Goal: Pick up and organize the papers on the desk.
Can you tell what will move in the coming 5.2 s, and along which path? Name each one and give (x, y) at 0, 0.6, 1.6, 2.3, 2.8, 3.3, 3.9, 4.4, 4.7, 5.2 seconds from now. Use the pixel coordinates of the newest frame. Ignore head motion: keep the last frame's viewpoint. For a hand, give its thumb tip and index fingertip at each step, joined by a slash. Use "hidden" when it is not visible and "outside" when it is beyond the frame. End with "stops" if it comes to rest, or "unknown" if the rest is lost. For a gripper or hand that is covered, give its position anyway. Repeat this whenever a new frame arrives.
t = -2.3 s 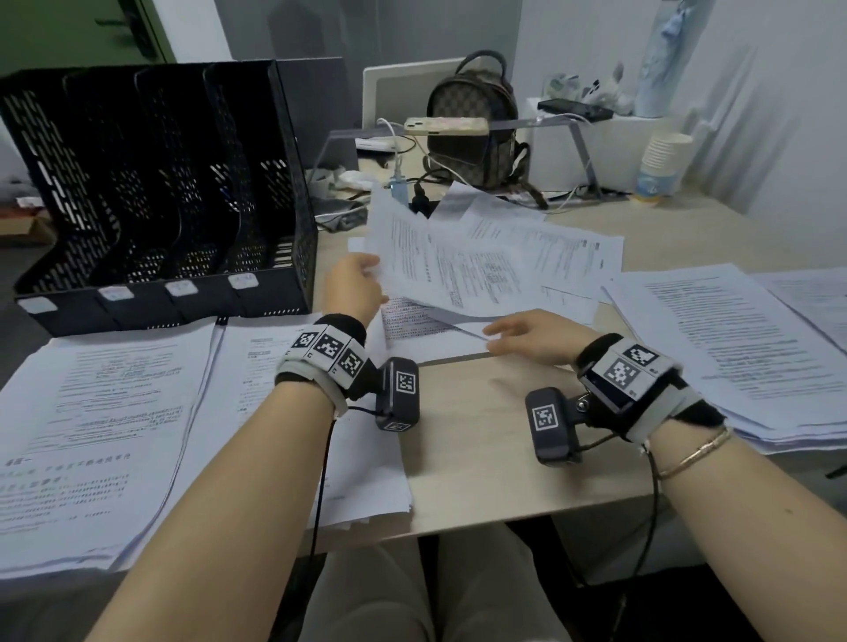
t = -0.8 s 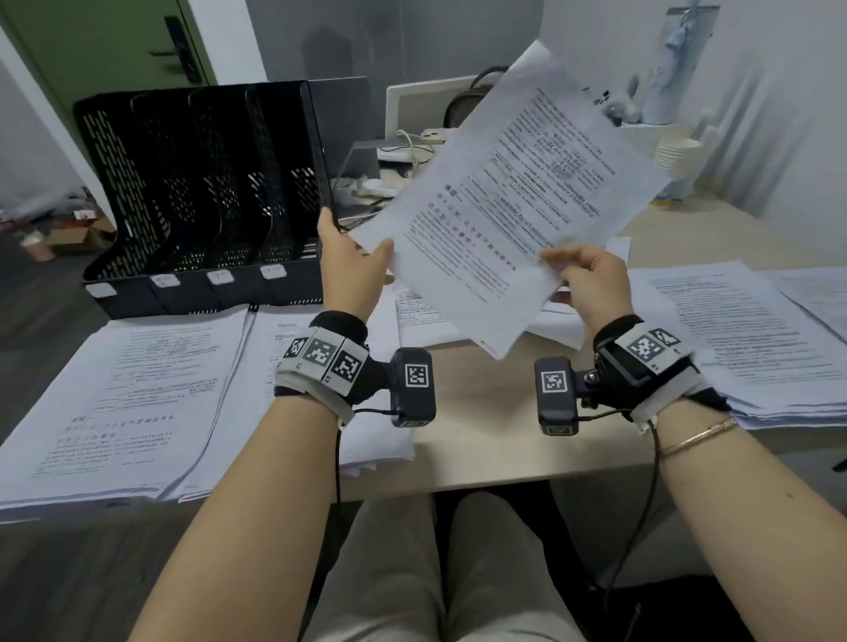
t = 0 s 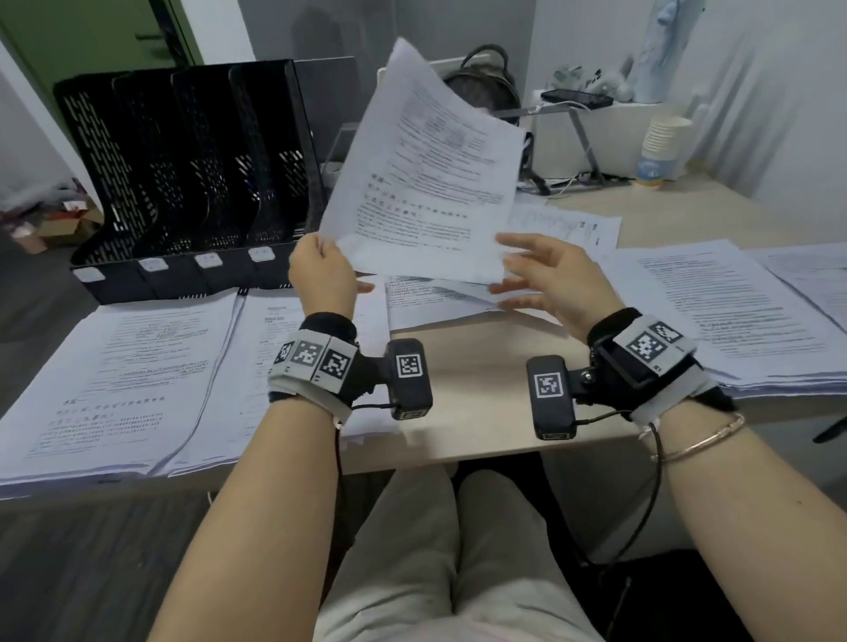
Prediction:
printed sheet with bold headings: (423, 179) (447, 240) (244, 218) (36, 326) (119, 381) stops
left hand: (323, 243)/(343, 251) (384, 290)/(388, 270) (181, 346)/(206, 291) outside outside (125, 316)/(138, 296) (354, 257)/(357, 249) (427, 286)/(418, 270) (440, 315)/(435, 301) (448, 292)/(438, 259)
right hand: (505, 259)/(498, 239) (518, 294)/(498, 271) (371, 280)/(321, 261) (186, 361)/(191, 333) (155, 424)/(173, 394) (223, 359)/(225, 363) (439, 287)/(450, 278) (454, 321)/(471, 313) (463, 328)/(461, 318) (465, 314)/(474, 293)

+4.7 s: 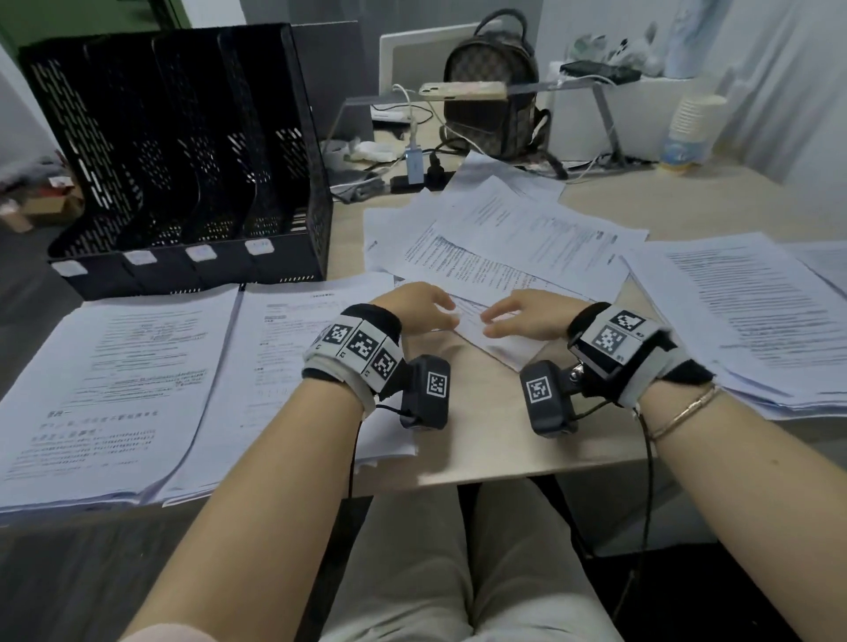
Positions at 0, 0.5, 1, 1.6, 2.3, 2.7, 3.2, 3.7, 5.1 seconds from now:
densely printed sheet: (474, 275) (466, 271) (441, 279) (351, 178) (475, 207) (513, 231) (557, 123) (538, 228) (620, 165)
left hand: (458, 317)/(451, 300) (467, 292)/(455, 254) (425, 307)/(436, 289) (315, 260)/(333, 209) (409, 165)/(443, 146) (445, 168)/(493, 132) (462, 224)/(462, 178) (461, 281)/(471, 238) (545, 232)/(551, 182)
right hand: (482, 331)/(479, 318) (486, 318)/(494, 292) (464, 339)/(456, 335) (501, 278)/(488, 272) (530, 214)/(510, 186) (582, 215)/(590, 170) (622, 211)/(631, 189) (598, 259)/(598, 236) (697, 284)/(693, 248)

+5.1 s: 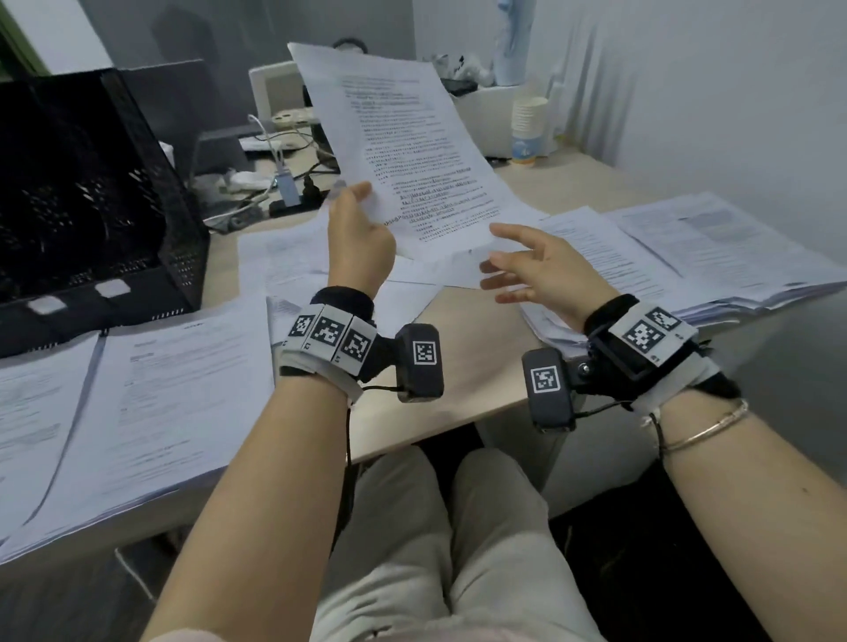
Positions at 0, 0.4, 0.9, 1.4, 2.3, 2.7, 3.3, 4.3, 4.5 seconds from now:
densely printed sheet: (410, 165) (549, 194) (597, 258) (560, 269) stops
printed worksheet with gray labels: (391, 243) (391, 243) (391, 243) (391, 243) (391, 243) (391, 243) (381, 277) (383, 287) (343, 278)
left hand: (365, 232)/(365, 188) (498, 229)/(475, 186) (564, 299)/(554, 292) (505, 291)/(502, 278) (345, 296)/(341, 283) (357, 319)/(351, 303) (378, 315)/(367, 296) (348, 316)/(353, 296) (307, 308)/(320, 307)
right hand: (488, 255)/(488, 227) (608, 237)/(604, 228) (650, 290)/(658, 264) (598, 257)/(603, 231) (410, 322)/(430, 314) (400, 341)/(402, 313) (387, 348)/(383, 336) (390, 369)/(384, 354) (394, 336)/(394, 327)

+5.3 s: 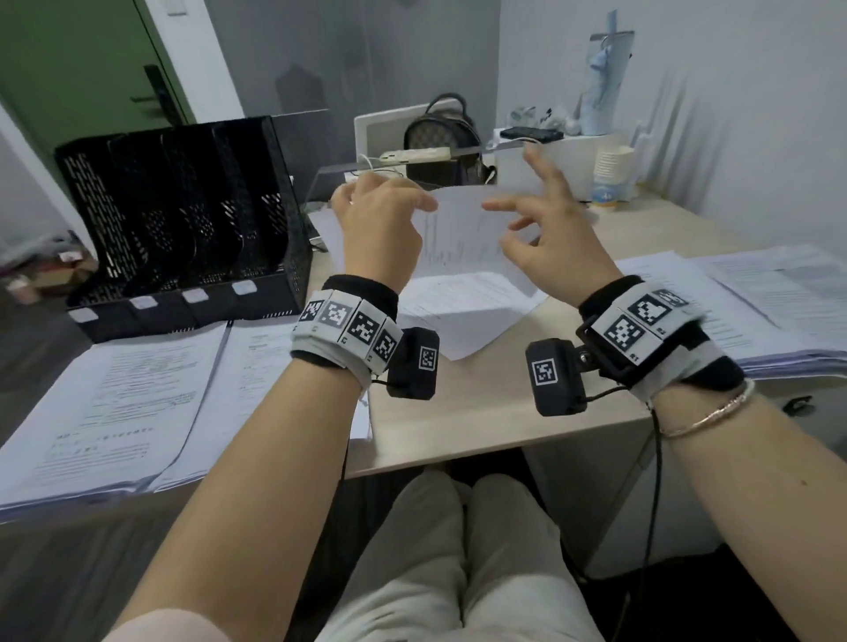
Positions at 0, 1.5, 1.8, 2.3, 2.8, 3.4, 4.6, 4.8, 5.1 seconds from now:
printed worksheet with gray labels: (443, 236) (506, 272) (468, 261) (373, 264) (325, 283) (300, 374) (263, 386) stops
printed worksheet with gray labels: (470, 318) (470, 318) (470, 318) (470, 318) (470, 318) (470, 318) (459, 309) (475, 275) (479, 272)
left hand: (394, 209)/(433, 196) (450, 313)/(460, 282) (400, 311)/(411, 275) (302, 308)/(312, 268) (231, 331)/(251, 287) (185, 379)/(217, 364) (402, 300)/(386, 298) (422, 308)/(398, 295) (437, 345)/(411, 315)
right hand: (503, 236)/(485, 202) (566, 289)/(564, 267) (541, 297)/(528, 282) (469, 320)/(452, 303) (418, 337)/(399, 320) (349, 372)/(347, 367) (485, 324)/(481, 315) (495, 316)/(502, 294) (491, 319)/(499, 299)

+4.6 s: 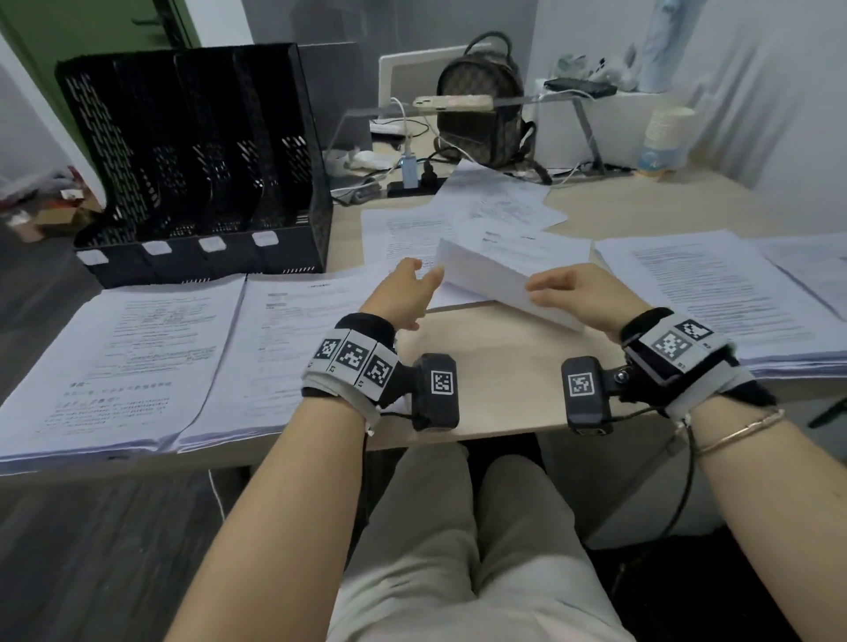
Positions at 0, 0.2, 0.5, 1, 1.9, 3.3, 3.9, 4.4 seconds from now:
printed worksheet with gray labels: (510, 278) (532, 240) (540, 235) (539, 267) (513, 203) (329, 343) (313, 346) (313, 346)
densely printed sheet: (404, 245) (404, 245) (404, 245) (404, 245) (404, 245) (404, 245) (404, 245) (459, 273)
left hand: (442, 264)/(420, 260) (461, 274)/(432, 258) (471, 314)/(443, 280) (465, 231)/(462, 249) (427, 263)/(445, 225) (273, 323)/(267, 312) (370, 293)/(362, 287) (458, 320)/(448, 308)
right hand: (529, 296)/(524, 286) (540, 288)/(547, 264) (536, 291)/(542, 269) (548, 308)/(559, 336) (572, 284)/(576, 247) (389, 352)/(390, 323) (458, 291)/(455, 278) (540, 302)/(540, 296)

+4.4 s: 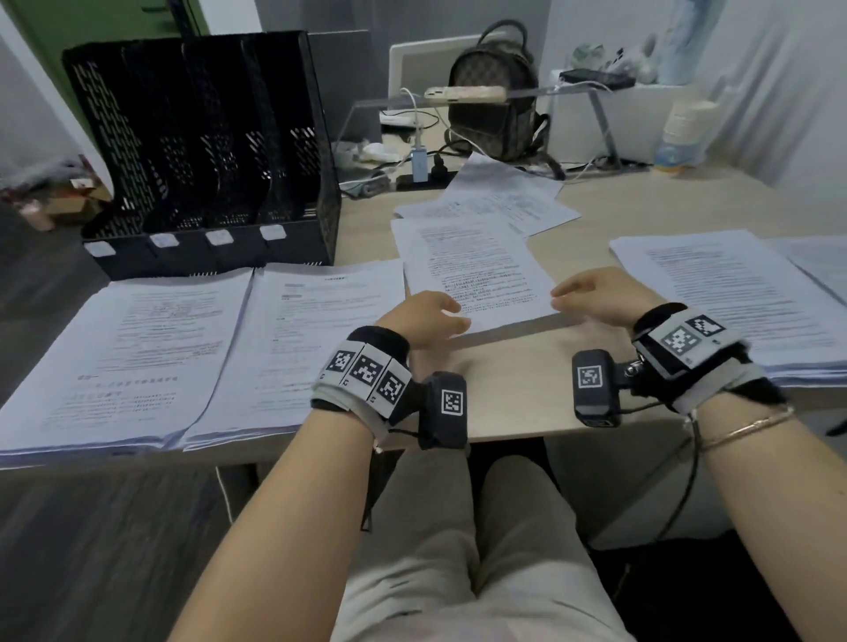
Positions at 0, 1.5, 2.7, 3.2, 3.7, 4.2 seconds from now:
densely printed sheet: (470, 271) (506, 169) (589, 175) (769, 192) (781, 276) (736, 291)
left hand: (469, 320)/(458, 306) (472, 278)/(464, 257) (535, 242)/(542, 189) (687, 241)/(697, 201) (731, 304)/(718, 281) (690, 296)/(674, 282)
right hand: (553, 302)/(553, 295) (593, 256)/(573, 232) (673, 260)/(683, 213) (804, 268)/(791, 260) (840, 314)/(838, 315) (803, 264)/(801, 243)

